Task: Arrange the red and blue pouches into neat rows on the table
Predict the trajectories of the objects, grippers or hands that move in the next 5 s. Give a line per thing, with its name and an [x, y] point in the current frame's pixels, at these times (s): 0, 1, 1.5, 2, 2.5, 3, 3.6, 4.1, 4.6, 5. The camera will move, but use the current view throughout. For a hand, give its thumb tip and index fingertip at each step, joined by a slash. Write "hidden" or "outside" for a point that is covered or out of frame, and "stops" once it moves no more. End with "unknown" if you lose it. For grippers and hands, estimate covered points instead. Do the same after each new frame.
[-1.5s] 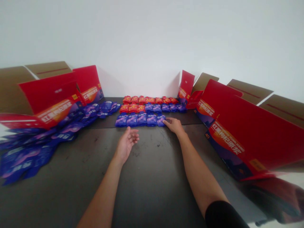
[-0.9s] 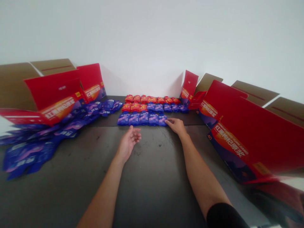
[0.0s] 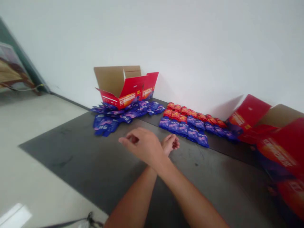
blue pouch: [102, 129] [94, 134] [94, 139] [92, 135] [134, 124] [184, 139] [186, 137] [212, 140] [205, 139] [203, 139]
right hand: [124, 138]/[131, 139] [92, 140]/[98, 134] [88, 149]/[92, 140] [88, 139]/[89, 139] [152, 109]/[146, 114] [192, 121]/[183, 125] [191, 145]/[187, 147] [216, 144]/[213, 147] [209, 142]/[207, 142] [208, 142]/[208, 140]

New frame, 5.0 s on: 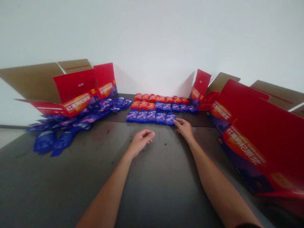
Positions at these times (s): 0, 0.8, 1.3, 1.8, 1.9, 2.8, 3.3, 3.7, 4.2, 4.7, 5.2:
blue pouch: [63, 142] [63, 142] [63, 142] [63, 142] [63, 142] [60, 143] [63, 143] [74, 143] [142, 130] [147, 125] [179, 114]
left hand: [154, 133]/[154, 134] [155, 134]/[155, 135] [150, 128]/[152, 132] [146, 127]/[148, 129] [146, 127]/[148, 129] [147, 127]/[149, 130] [145, 128]/[149, 130] [142, 125]/[146, 128] [148, 131]/[157, 137] [146, 125]/[147, 125] [149, 129]/[150, 126]
right hand: [174, 120]/[175, 119] [177, 118]/[177, 119] [119, 134]/[126, 134] [53, 143]/[69, 135] [48, 146]/[70, 134] [47, 153]/[71, 137] [60, 155]/[75, 142] [82, 142]/[88, 141] [147, 119]/[150, 121] [149, 132]/[146, 130] [182, 121]/[180, 122]

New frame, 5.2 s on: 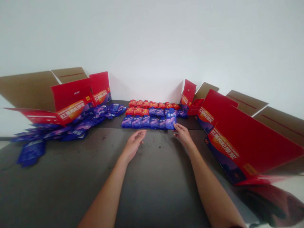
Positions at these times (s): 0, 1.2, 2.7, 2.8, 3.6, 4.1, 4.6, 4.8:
blue pouch: [31, 153] [31, 153] [31, 153] [31, 153] [30, 153] [31, 158] [31, 160] [52, 158]
left hand: [144, 133]/[146, 131] [146, 135]/[148, 133] [144, 134]/[146, 134] [144, 134]/[145, 133] [131, 131]/[131, 126] [132, 131]/[133, 127] [134, 131]/[135, 128] [138, 132]/[138, 128]
right hand: [173, 125]/[172, 127] [176, 125]/[177, 125] [134, 130]/[138, 128] [93, 149]/[100, 144] [7, 176]/[25, 157] [30, 169]/[39, 164] [50, 153]/[47, 156] [68, 147]/[64, 149]

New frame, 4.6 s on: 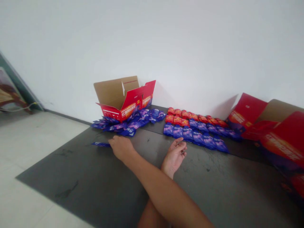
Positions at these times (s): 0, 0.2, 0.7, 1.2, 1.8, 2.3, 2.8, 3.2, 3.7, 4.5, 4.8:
blue pouch: [102, 144] [113, 147] [187, 150] [202, 150] [221, 149] [245, 148] [226, 145] [221, 145] stops
left hand: [186, 144]/[183, 140] [189, 146]/[185, 141] [183, 140]/[193, 149] [197, 151]/[198, 155] [206, 158]/[215, 170] [202, 155]/[212, 166] [205, 157]/[212, 166] [210, 165]/[212, 166] [211, 166]/[212, 166] [213, 170]/[213, 167] [213, 170]/[213, 167]
right hand: [115, 143]/[112, 144] [126, 142]/[122, 143] [193, 143]/[191, 145] [213, 150]/[203, 143] [226, 154]/[221, 157] [251, 148]/[245, 147] [228, 143]/[227, 145] [224, 143]/[224, 145] [228, 142]/[229, 146] [230, 146]/[229, 146] [231, 146]/[230, 146]

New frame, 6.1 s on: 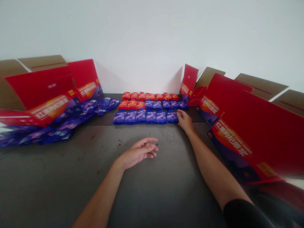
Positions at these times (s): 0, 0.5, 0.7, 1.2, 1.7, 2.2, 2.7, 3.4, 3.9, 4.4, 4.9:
blue pouch: [57, 136] [57, 136] [57, 136] [57, 136] [57, 136] [57, 136] [32, 140] [23, 133] [150, 113] [176, 124] [151, 136]
right hand: [178, 114]/[177, 110] [177, 114]/[177, 110] [178, 114]/[177, 110] [180, 112]/[179, 109] [83, 145]/[91, 135] [37, 153]/[43, 134] [38, 139]/[27, 136] [15, 134]/[3, 134] [151, 111]/[151, 115] [179, 122]/[179, 124] [152, 144]/[153, 143]

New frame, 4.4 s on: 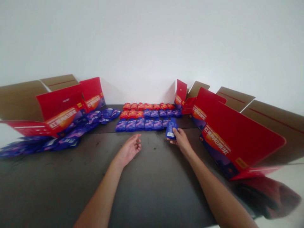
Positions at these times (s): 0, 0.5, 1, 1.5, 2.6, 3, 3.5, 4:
blue pouch: [171, 130] [149, 140] [147, 144] [177, 121] [175, 124] stops
left hand: [138, 137]/[140, 135] [149, 139]/[150, 139] [145, 135]/[145, 135] [142, 135]/[147, 137] [146, 139]/[148, 139] stops
right hand: [172, 128]/[173, 130] [150, 147]/[150, 146] [151, 145]/[151, 146] [179, 125]/[177, 127] [178, 123]/[179, 123] [178, 122]/[180, 123] [179, 121]/[180, 123] [99, 139]/[102, 129]

